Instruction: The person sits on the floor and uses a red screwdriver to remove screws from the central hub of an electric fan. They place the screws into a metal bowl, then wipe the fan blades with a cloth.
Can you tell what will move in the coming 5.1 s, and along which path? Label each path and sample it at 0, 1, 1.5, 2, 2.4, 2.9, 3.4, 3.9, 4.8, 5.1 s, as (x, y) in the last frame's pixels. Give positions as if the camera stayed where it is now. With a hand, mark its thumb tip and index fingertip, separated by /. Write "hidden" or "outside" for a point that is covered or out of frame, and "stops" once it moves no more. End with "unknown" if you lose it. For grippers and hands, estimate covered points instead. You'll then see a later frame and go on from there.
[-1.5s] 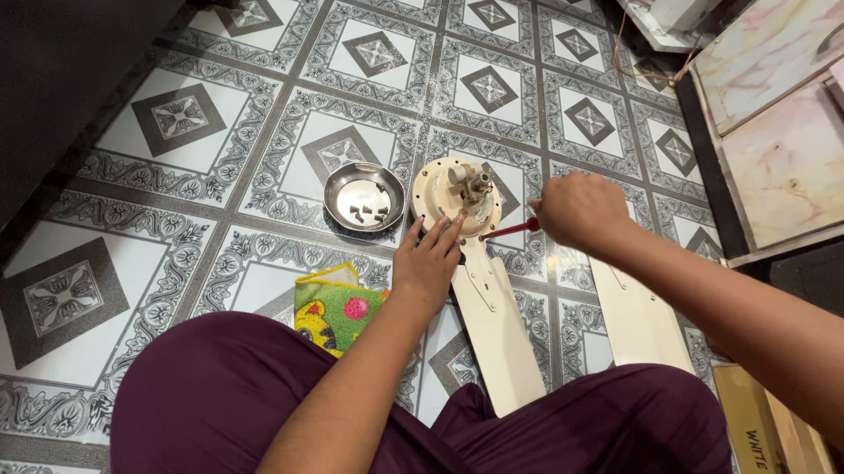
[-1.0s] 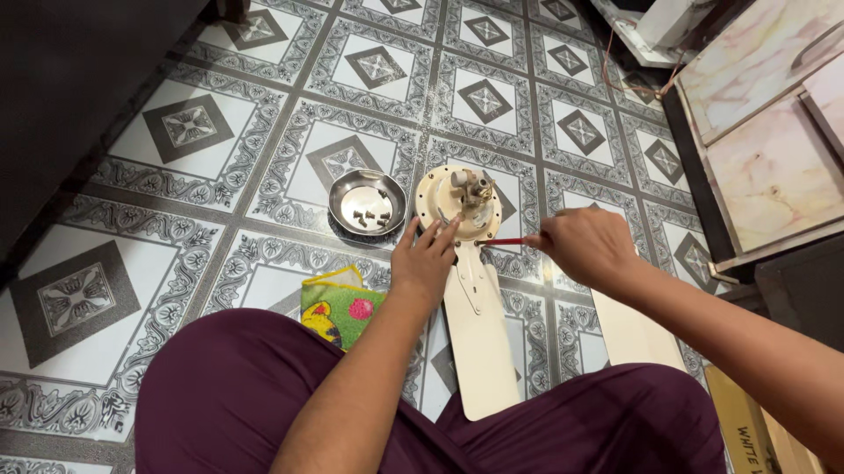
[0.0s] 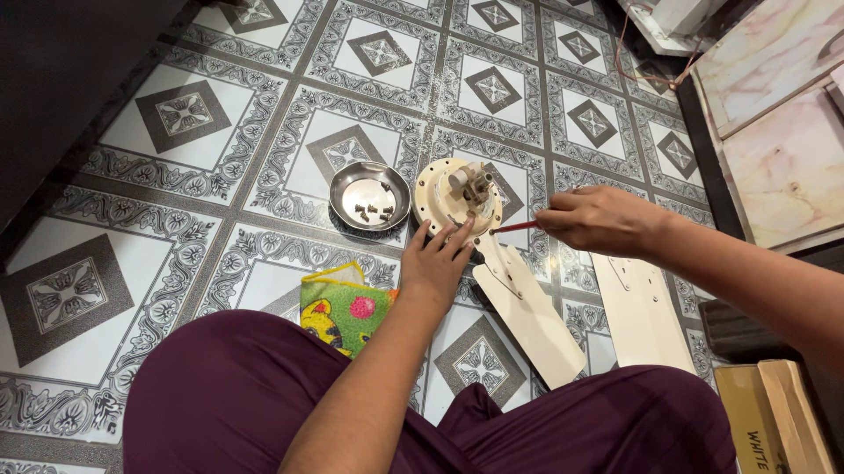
right hand: (550, 236)/(543, 219) (553, 224)/(551, 221) (549, 233)/(537, 221) (545, 232)/(553, 233) (537, 237)/(555, 221) (538, 222)/(544, 220) (561, 217)/(543, 210) (561, 209)/(551, 213) (550, 236)/(531, 229) (520, 228)/(538, 221)

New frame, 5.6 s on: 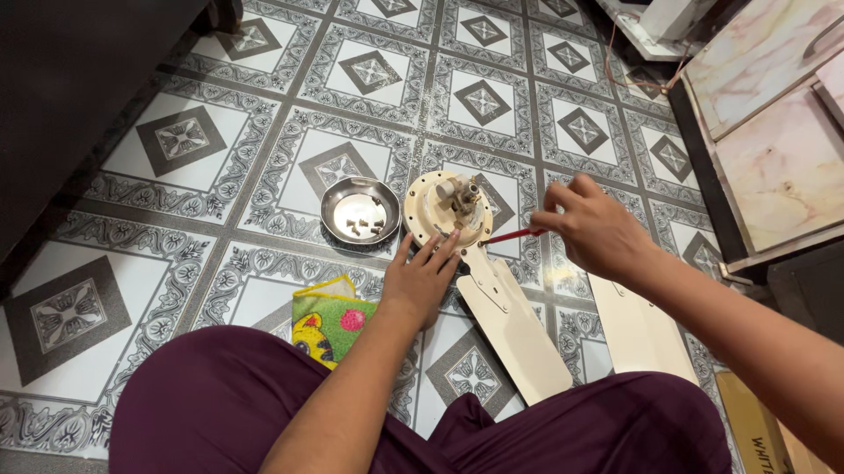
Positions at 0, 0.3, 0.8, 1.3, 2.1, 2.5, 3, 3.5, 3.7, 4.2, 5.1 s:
red screwdriver: (531, 232) (537, 243) (531, 231) (531, 238) (536, 253) (545, 229) (537, 230) (529, 229) (531, 226) (527, 236) (523, 232)
right hand: (559, 223)/(536, 223) (546, 242)/(557, 237) (556, 237)/(539, 214) (542, 243)/(535, 240) (541, 262)/(559, 257) (556, 236)/(576, 234) (556, 223)/(560, 223) (548, 231)/(546, 218) (560, 229)/(543, 216) (566, 238)/(525, 234) (538, 233)/(521, 226)

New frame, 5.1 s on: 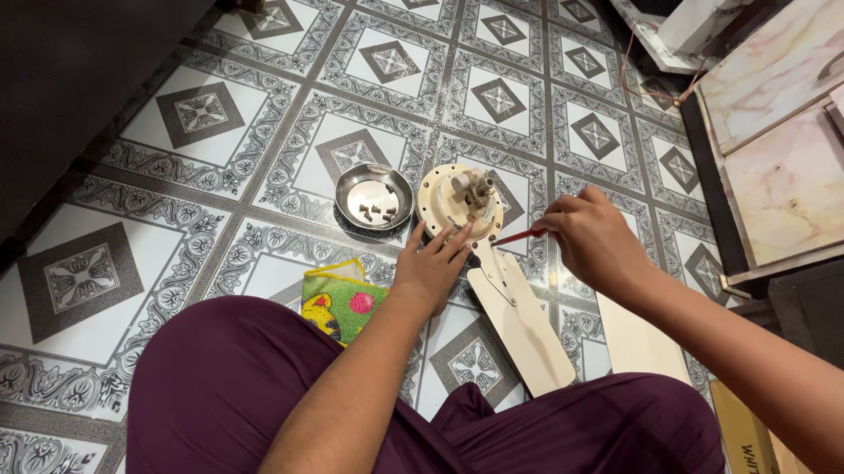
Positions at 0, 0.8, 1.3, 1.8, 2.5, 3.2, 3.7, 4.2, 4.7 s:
right hand: (552, 234)/(536, 225) (561, 225)/(551, 219) (558, 229)/(548, 215) (565, 226)/(539, 207) (557, 236)/(571, 235) (552, 249)/(563, 248) (562, 243)/(563, 236) (556, 242)/(554, 230) (574, 230)/(553, 231)

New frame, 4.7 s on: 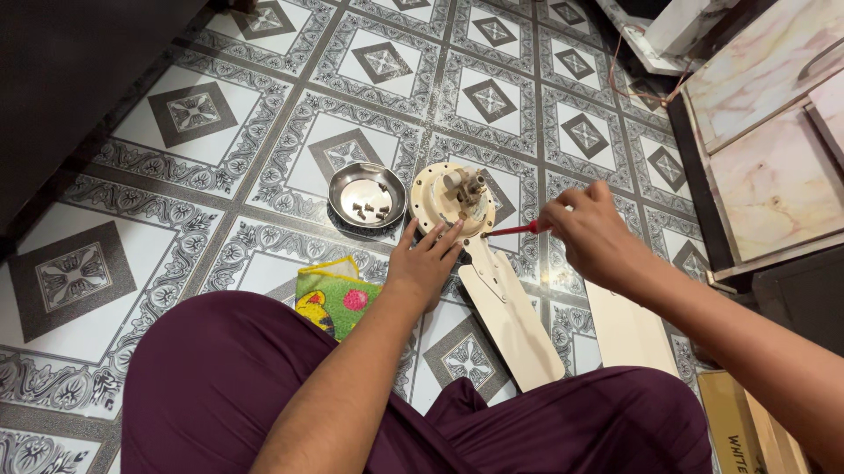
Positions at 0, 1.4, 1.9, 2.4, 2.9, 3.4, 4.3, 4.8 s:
red screwdriver: (533, 226) (545, 247) (559, 237) (547, 241) (545, 240) (539, 249) (538, 236) (536, 222)
left hand: (432, 278)/(460, 242) (432, 255)/(453, 214) (426, 275)/(451, 217) (425, 280)/(450, 219) (423, 278)/(451, 219) stops
right hand: (564, 225)/(543, 227) (554, 256)/(561, 248) (569, 243)/(573, 231) (559, 248)/(562, 239) (555, 245)/(559, 236) (548, 242)/(563, 264) (548, 241)/(559, 249) (542, 229)/(536, 221)

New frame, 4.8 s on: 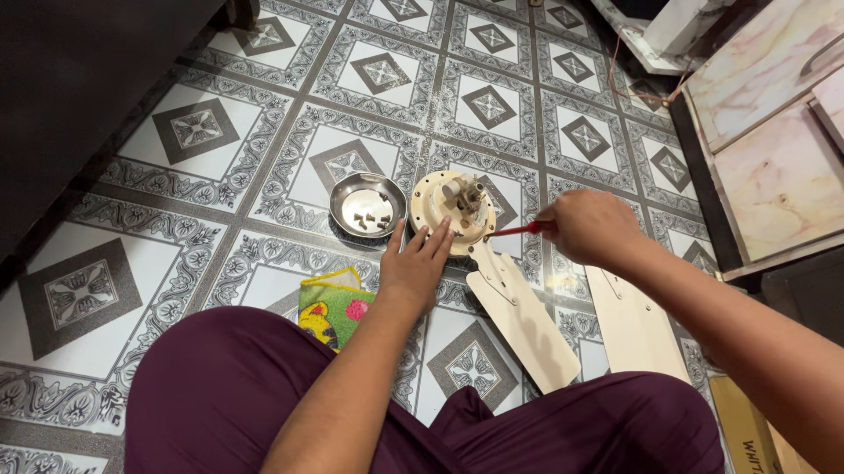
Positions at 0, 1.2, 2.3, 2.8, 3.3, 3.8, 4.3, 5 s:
red screwdriver: (534, 226) (533, 234) (570, 263) (542, 273) (538, 268) (556, 266) (565, 273) (565, 273)
small metal screw: (485, 236) (488, 238) (514, 239) (514, 239) (536, 248) (558, 257) (532, 220) (380, 205)
left hand: (421, 283)/(449, 230) (425, 282)/(451, 228) (437, 269)/(459, 237) (487, 267)/(502, 251) (505, 244)/(502, 249) (559, 261)/(550, 256) (526, 222)/(520, 216) (350, 165)/(356, 160)
right hand: (541, 234)/(535, 226) (539, 239)/(563, 240) (587, 269)/(586, 263) (575, 277)/(571, 258) (572, 267)/(569, 256) (578, 254)/(572, 248) (540, 229)/(538, 224) (386, 213)/(385, 203)

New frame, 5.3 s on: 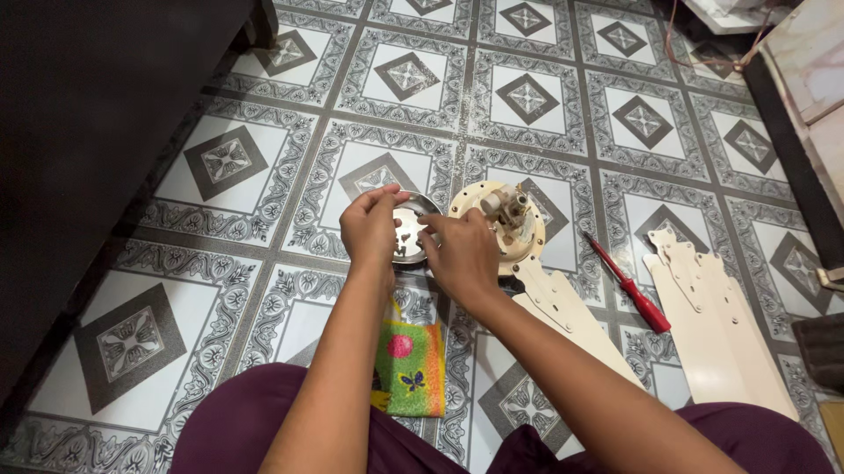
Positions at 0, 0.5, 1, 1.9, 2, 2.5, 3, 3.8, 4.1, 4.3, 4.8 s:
red screwdriver: (628, 284) (628, 284) (628, 284) (638, 254) (629, 244) (587, 249) (579, 247) stops
left hand: (391, 201)/(400, 192) (458, 255)/(460, 243) (472, 294)/(487, 268) (470, 292)/(480, 272) (466, 293)/(476, 275) stops
right hand: (422, 237)/(421, 223) (529, 324)/(577, 262) (565, 322)/(580, 282) (655, 262)/(665, 240) (656, 253)/(670, 230) (596, 241)/(618, 229) (588, 240)/(608, 227) (593, 255)/(599, 237) stops

